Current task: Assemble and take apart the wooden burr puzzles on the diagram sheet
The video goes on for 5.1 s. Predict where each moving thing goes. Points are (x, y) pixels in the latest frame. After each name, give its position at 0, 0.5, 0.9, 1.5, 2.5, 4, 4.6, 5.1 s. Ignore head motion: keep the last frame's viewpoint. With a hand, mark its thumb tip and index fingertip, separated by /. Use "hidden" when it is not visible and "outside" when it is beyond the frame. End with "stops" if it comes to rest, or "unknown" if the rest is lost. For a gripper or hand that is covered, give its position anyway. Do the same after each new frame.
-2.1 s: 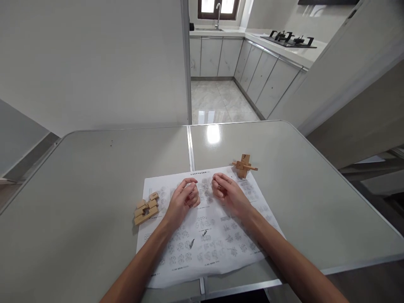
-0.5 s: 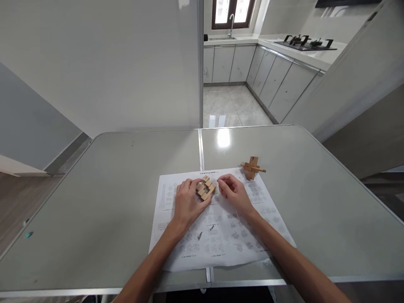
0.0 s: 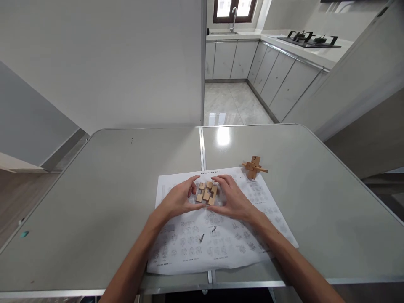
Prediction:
light wooden notched puzzle piece: (200, 193) (201, 191) (204, 191) (204, 188) (204, 179) (208, 186) (208, 187) (208, 189)
light wooden notched puzzle piece: (207, 191) (195, 186) stops
light wooden notched puzzle piece: (213, 194) (216, 187) (218, 180) (218, 202) (219, 180) (206, 188) stops
left hand: (205, 205)/(203, 179) (209, 203)/(203, 183) (213, 202)/(207, 182) (215, 207)/(208, 183) (201, 185)/(203, 176) (215, 200)/(210, 179) stops
right hand: (210, 206)/(210, 182) (213, 200)/(216, 182) (217, 193)/(219, 171) (231, 222)/(207, 192) (224, 184)/(224, 184) (218, 191)/(212, 186) stops

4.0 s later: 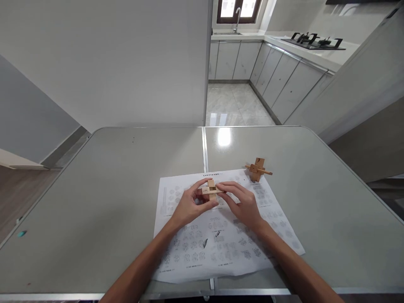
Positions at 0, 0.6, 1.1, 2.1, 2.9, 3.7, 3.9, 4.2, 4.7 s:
light wooden notched puzzle piece: (212, 188) (212, 189) (212, 191) (211, 195) (204, 186) (212, 187) (211, 186) (194, 174) (184, 172)
light wooden notched puzzle piece: (210, 190) (210, 191) (212, 193) (220, 178) (214, 187) (213, 188) (212, 188) (195, 176) (185, 174)
left hand: (218, 202)/(214, 180) (218, 203)/(214, 182) (217, 204)/(214, 183) (216, 208)/(216, 185) (206, 187)/(204, 200) (217, 197)/(225, 201) (214, 195)/(224, 202) (199, 182)/(209, 183) (191, 176)/(198, 179)
right hand: (222, 193)/(216, 187) (222, 195)/(215, 189) (222, 194)/(215, 189) (229, 181)/(226, 178) (222, 191)/(219, 185) (221, 191)/(219, 187) (221, 191)/(221, 185) (218, 193)/(217, 184) (208, 212)/(199, 197)

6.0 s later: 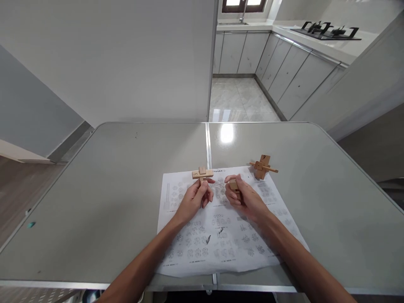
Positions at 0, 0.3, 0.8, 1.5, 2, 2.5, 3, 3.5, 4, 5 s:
light wooden notched puzzle piece: (203, 173) (202, 173) (207, 175) (221, 187) (221, 188) (222, 190) (223, 192) (219, 185) (217, 182) (220, 185)
light wooden notched puzzle piece: (235, 187) (226, 183) (223, 190) (225, 194) (224, 194) (225, 195) (225, 197) (221, 190) (218, 186) (220, 189)
light wooden notched puzzle piece: (203, 174) (202, 174) (207, 176) (220, 185) (221, 186) (222, 188) (224, 192) (219, 186) stops
left hand: (208, 181)/(214, 185) (208, 181)/(211, 187) (212, 184)/(213, 192) (223, 199)/(217, 206) (222, 201)/(215, 205) (223, 204)/(213, 207) (222, 204)/(213, 210) (220, 196)/(215, 206) (219, 192)/(216, 204) (221, 193)/(217, 208)
right hand: (238, 174)/(225, 184) (227, 184)/(218, 182) (227, 184)/(227, 204) (229, 189)/(231, 207) (229, 188)/(233, 208) (229, 189)/(236, 209) (228, 194)/(238, 214) (233, 193)/(234, 215) (223, 191)/(221, 186) (227, 188)/(225, 191)

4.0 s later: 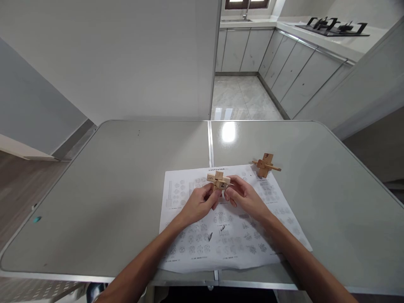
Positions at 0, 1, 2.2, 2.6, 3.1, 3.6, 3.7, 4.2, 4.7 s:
light wooden notched puzzle piece: (218, 179) (221, 182) (222, 180) (241, 168) (249, 167) stops
light wooden notched puzzle piece: (220, 183) (221, 187) (224, 182) (242, 170) (250, 169) stops
light wooden notched puzzle piece: (218, 180) (220, 182) (223, 179) (241, 168) (250, 166) stops
right hand: (225, 188)/(223, 184) (229, 185)/(226, 188) (231, 180)/(232, 196) (244, 172)/(244, 174) (251, 168)/(251, 169) (239, 174)/(239, 179) stops

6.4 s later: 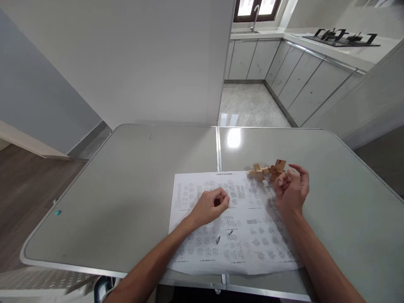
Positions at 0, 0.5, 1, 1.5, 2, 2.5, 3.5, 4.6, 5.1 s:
dark wooden slotted puzzle plate: (279, 172) (281, 172) (288, 164) (242, 183) (230, 194) (228, 193) (226, 191) stops
dark wooden notched puzzle plate: (278, 168) (279, 169) (289, 166) (239, 181) (225, 193) (224, 192) (223, 191) (223, 193) (225, 189)
dark wooden notched puzzle plate: (275, 173) (276, 172) (286, 167) (244, 180) (234, 191) (232, 188) (229, 190) (231, 187) (238, 181)
left hand: (229, 199)/(226, 207) (229, 199)/(226, 207) (229, 198)/(226, 207) (228, 193)/(221, 185) (238, 220)/(232, 179) (237, 213)/(227, 179) (236, 210)/(227, 178) (231, 197)/(226, 180) (227, 192)/(222, 179)
right hand: (287, 169)/(290, 169) (288, 169)/(290, 173) (290, 169)/(290, 174) (248, 186)/(259, 195) (237, 195)/(246, 201) (236, 189)/(233, 189) (233, 188)/(229, 187) (232, 193)/(231, 184) (238, 186)/(236, 180)

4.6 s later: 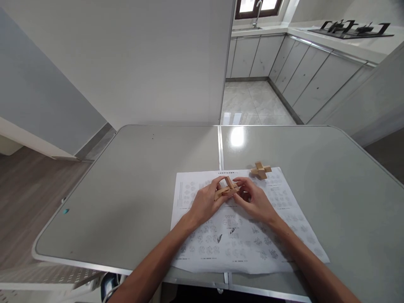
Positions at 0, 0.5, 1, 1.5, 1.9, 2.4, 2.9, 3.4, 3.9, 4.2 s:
dark wooden slotted puzzle plate: (224, 193) (224, 189) (217, 180) (221, 184) (231, 192) (234, 196) (236, 196) (238, 187) (238, 190) (237, 190)
dark wooden notched puzzle plate: (224, 192) (226, 188) (213, 180) (218, 183) (227, 191) (225, 193) (223, 191) (209, 180) (213, 202) (213, 201)
dark wooden notched puzzle plate: (232, 186) (240, 180) (239, 189) (240, 193) (241, 197) stops
left hand: (232, 196)/(227, 179) (228, 191)/(224, 179) (215, 176)/(219, 178) (218, 178)/(221, 180) (228, 189)/(224, 195) (224, 188)/(219, 196) (223, 188)/(218, 195) (210, 176)/(206, 187) (219, 185)/(211, 200) (218, 184)/(210, 194)
right hand: (233, 192)/(233, 184) (239, 185)/(238, 179) (235, 189)/(236, 193) (234, 192)/(231, 190) (227, 205)/(233, 174) (230, 207)/(233, 180) (232, 209)/(234, 182) (232, 200)/(237, 176) (232, 203)/(232, 177) (237, 204)/(234, 174)

